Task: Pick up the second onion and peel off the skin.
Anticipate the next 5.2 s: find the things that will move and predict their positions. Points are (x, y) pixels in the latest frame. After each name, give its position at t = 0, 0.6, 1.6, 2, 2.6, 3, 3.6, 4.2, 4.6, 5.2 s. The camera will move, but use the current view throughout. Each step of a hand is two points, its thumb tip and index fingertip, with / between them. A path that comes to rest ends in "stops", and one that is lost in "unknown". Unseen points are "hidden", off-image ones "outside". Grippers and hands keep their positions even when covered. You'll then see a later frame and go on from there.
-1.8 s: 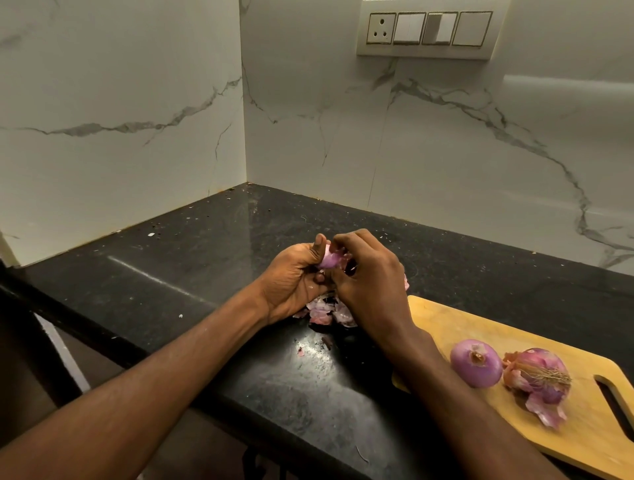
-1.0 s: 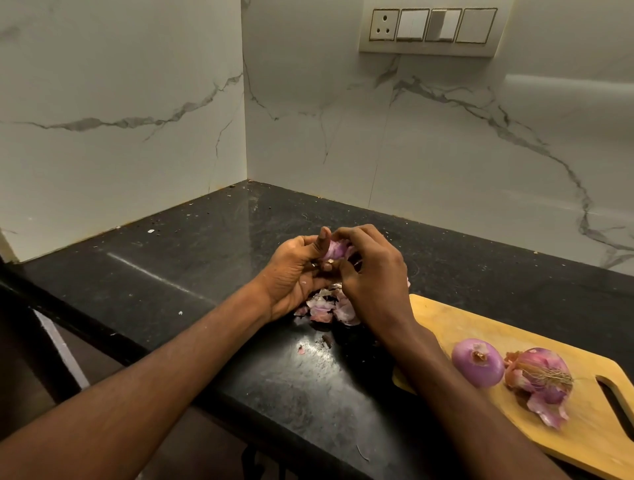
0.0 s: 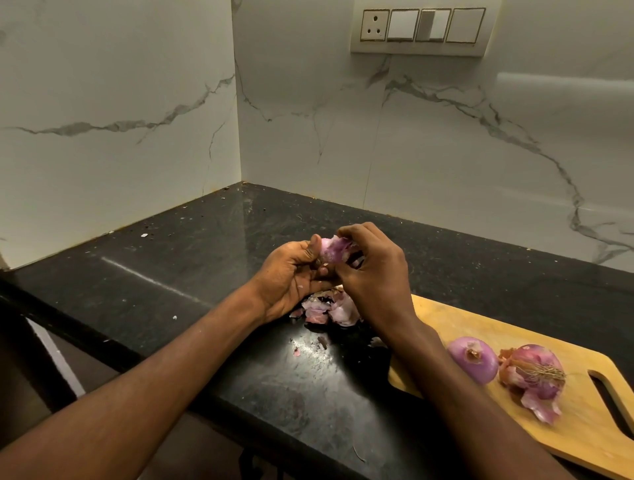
small pale purple onion: (334, 250) (333, 252) (325, 253) (318, 246) (322, 246) (327, 244) (328, 257) (326, 253) (331, 257) (333, 263)
left hand: (320, 236)/(338, 252) (326, 237)/(324, 246) (327, 237)/(313, 245) (308, 227)/(311, 236) (310, 229)/(332, 237) (316, 228)/(335, 237) (320, 240)/(338, 249) (317, 235)/(331, 244) (323, 244)/(334, 244) (325, 249)/(336, 248)
right hand: (332, 261)/(335, 236) (333, 257)/(335, 237) (337, 258)/(333, 253) (341, 259)/(338, 244) (329, 257)/(335, 229) (327, 255)/(334, 228) (329, 270)/(333, 259) (329, 265)/(329, 244) (323, 265)/(327, 243) (316, 268)/(330, 258)

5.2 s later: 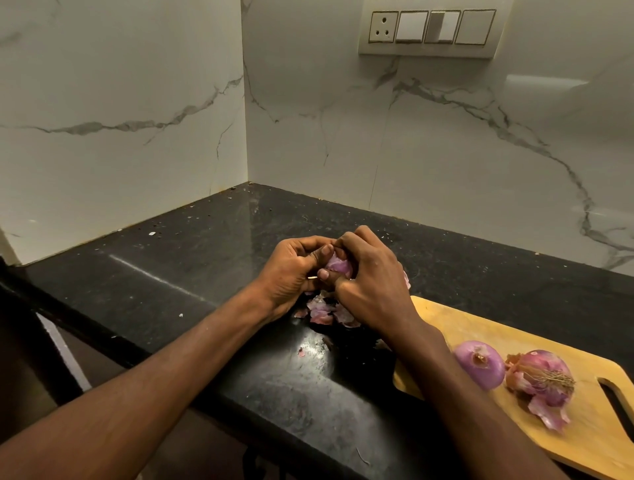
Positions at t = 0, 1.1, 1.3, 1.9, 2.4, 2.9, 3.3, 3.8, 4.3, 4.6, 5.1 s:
small pale purple onion: (339, 264) (341, 257) (339, 256) (333, 249) (330, 246) (331, 248) (340, 253) (333, 250) (333, 249) (332, 252) (318, 248)
left hand: (331, 251)/(342, 249) (332, 249)/(345, 247) (328, 247)/(342, 246) (323, 239)/(341, 237) (328, 247)/(336, 231) (336, 265)/(336, 235) (344, 271)/(335, 240) (340, 256)/(332, 232) (327, 248)/(341, 242) (326, 243)/(342, 240) (315, 235)/(332, 228)
right hand: (322, 270)/(336, 259) (345, 260)/(344, 241) (339, 259)/(342, 245) (338, 261)/(340, 235) (355, 246)/(347, 229) (349, 253)/(343, 229) (363, 258)/(356, 240) (354, 250)/(352, 236) (363, 240)/(360, 229) (366, 238)/(361, 226) (337, 253)/(338, 237)

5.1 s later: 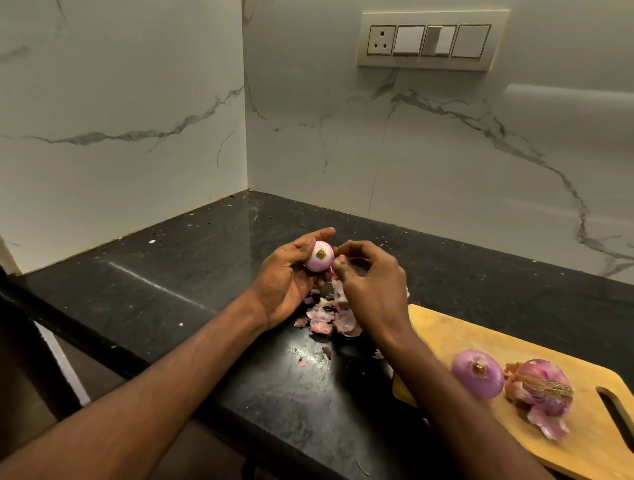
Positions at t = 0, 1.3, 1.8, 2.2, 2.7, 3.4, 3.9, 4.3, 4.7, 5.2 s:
small pale purple onion: (318, 256) (332, 258) (331, 261) (330, 261) (331, 263) (306, 244) (314, 259) (321, 262) (336, 264) (310, 252)
left hand: (314, 244)/(331, 237) (326, 257)/(341, 243) (328, 260)/(339, 246) (329, 262)/(334, 243) (336, 264)/(335, 244) (299, 228)/(325, 236) (336, 280)/(327, 251) (345, 275)/(326, 252) (350, 278)/(351, 247) (324, 250)/(322, 255)
right hand: (337, 262)/(338, 246) (347, 262)/(342, 245) (354, 263)/(343, 260) (351, 264)/(342, 251) (361, 264)/(345, 262) (354, 256)/(350, 268) (351, 265)/(344, 257) (356, 257)/(345, 245) (330, 259)/(340, 255) (370, 265)/(352, 242)

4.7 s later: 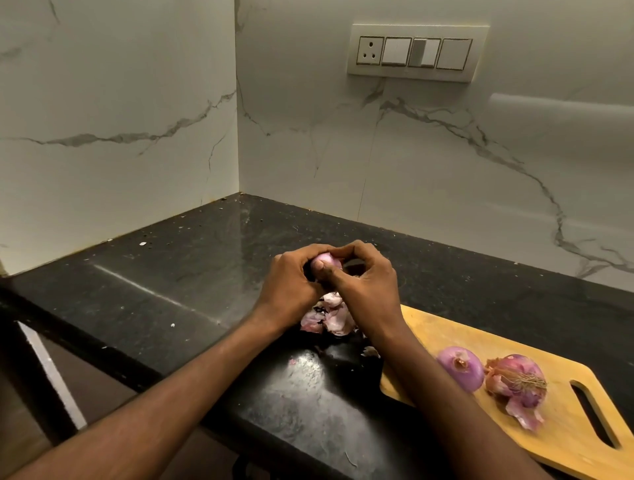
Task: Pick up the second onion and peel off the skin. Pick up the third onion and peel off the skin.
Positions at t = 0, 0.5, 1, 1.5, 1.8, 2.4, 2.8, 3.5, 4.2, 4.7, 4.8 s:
small pale purple onion: (326, 266) (300, 254) (361, 259) (428, 310) (429, 314) (432, 321) (412, 329) (412, 329) (412, 329) hidden hidden
red onion with papery skin: (516, 380) (516, 380) (516, 380) (516, 380) (526, 378) (520, 340) (480, 301) (305, 242) (301, 257) (319, 270) (325, 274)
left hand: (339, 279)/(340, 248) (314, 251)/(313, 256) (375, 219)/(386, 246) (449, 313)/(462, 304) (490, 331)/(466, 331) (484, 321)/(474, 316) (439, 281)/(445, 285) (303, 238)/(318, 229) (309, 246)/(319, 251) (327, 263)/(331, 261) (334, 265)/(338, 265)
right hand: (320, 261)/(330, 256) (358, 266)/(342, 244) (424, 254)/(402, 235) (525, 397)/(539, 341) (510, 396)/(525, 351) (506, 356)/(525, 311) (473, 321)/(491, 275) (350, 247)/(337, 230) (321, 243)/(336, 276) (374, 292)/(376, 276) (380, 299)/(389, 291)

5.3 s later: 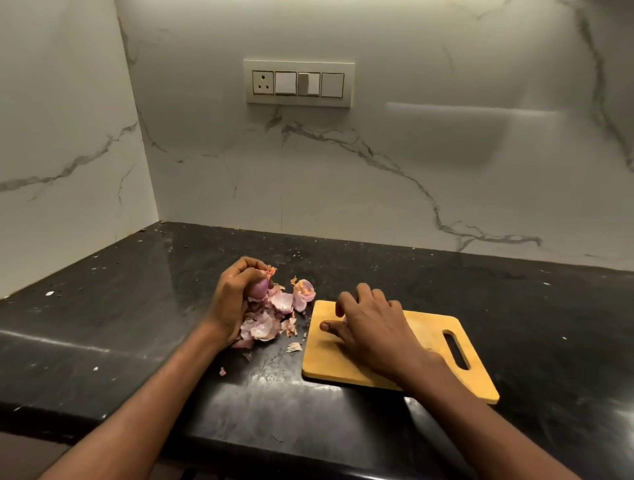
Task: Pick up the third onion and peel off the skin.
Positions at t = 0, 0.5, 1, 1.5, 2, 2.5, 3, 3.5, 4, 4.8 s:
red onion with papery skin: (259, 286) (265, 278) (256, 268) (256, 266) (246, 262) (256, 267) (244, 275) (238, 274) (243, 270) (240, 268)
left hand: (264, 276)/(267, 273) (268, 277)/(272, 263) (248, 261)/(262, 256) (257, 270)/(256, 254) (243, 262)/(248, 251) (240, 256)/(261, 257) (243, 254)/(256, 259) (228, 249)/(249, 264) (236, 249)/(249, 262) (230, 250)/(250, 258)
right hand: (323, 320)/(339, 309) (322, 322)/(331, 302) (260, 255)/(270, 240) (269, 245)/(268, 254) (274, 262)/(263, 250) (271, 257)/(260, 243) (254, 267)/(246, 262) (246, 266)/(242, 259) (249, 267)/(251, 267) (259, 252)/(251, 250)

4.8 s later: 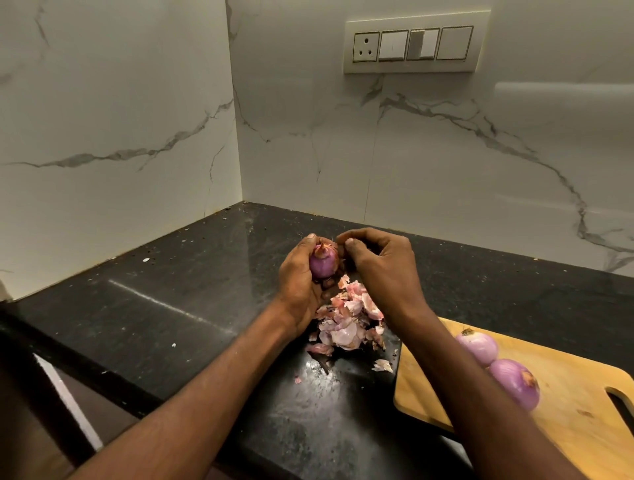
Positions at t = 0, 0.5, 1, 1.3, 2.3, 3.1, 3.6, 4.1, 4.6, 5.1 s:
left hand: (314, 237)/(336, 249) (314, 237)/(332, 250) (304, 234)/(329, 240) (303, 235)/(330, 242) (315, 233)/(340, 248) (316, 232)/(328, 239) (317, 239)/(331, 239) (309, 238)/(324, 237) (312, 236)/(330, 240) (310, 227)/(336, 237)
right hand: (348, 243)/(339, 240) (330, 252)/(331, 248) (337, 246)/(335, 246) (342, 246)/(333, 250) (331, 257)/(333, 247) (336, 254)/(337, 243) (339, 248)/(340, 245) (358, 237)/(350, 237) (335, 251)/(340, 237) (335, 257)/(332, 235)

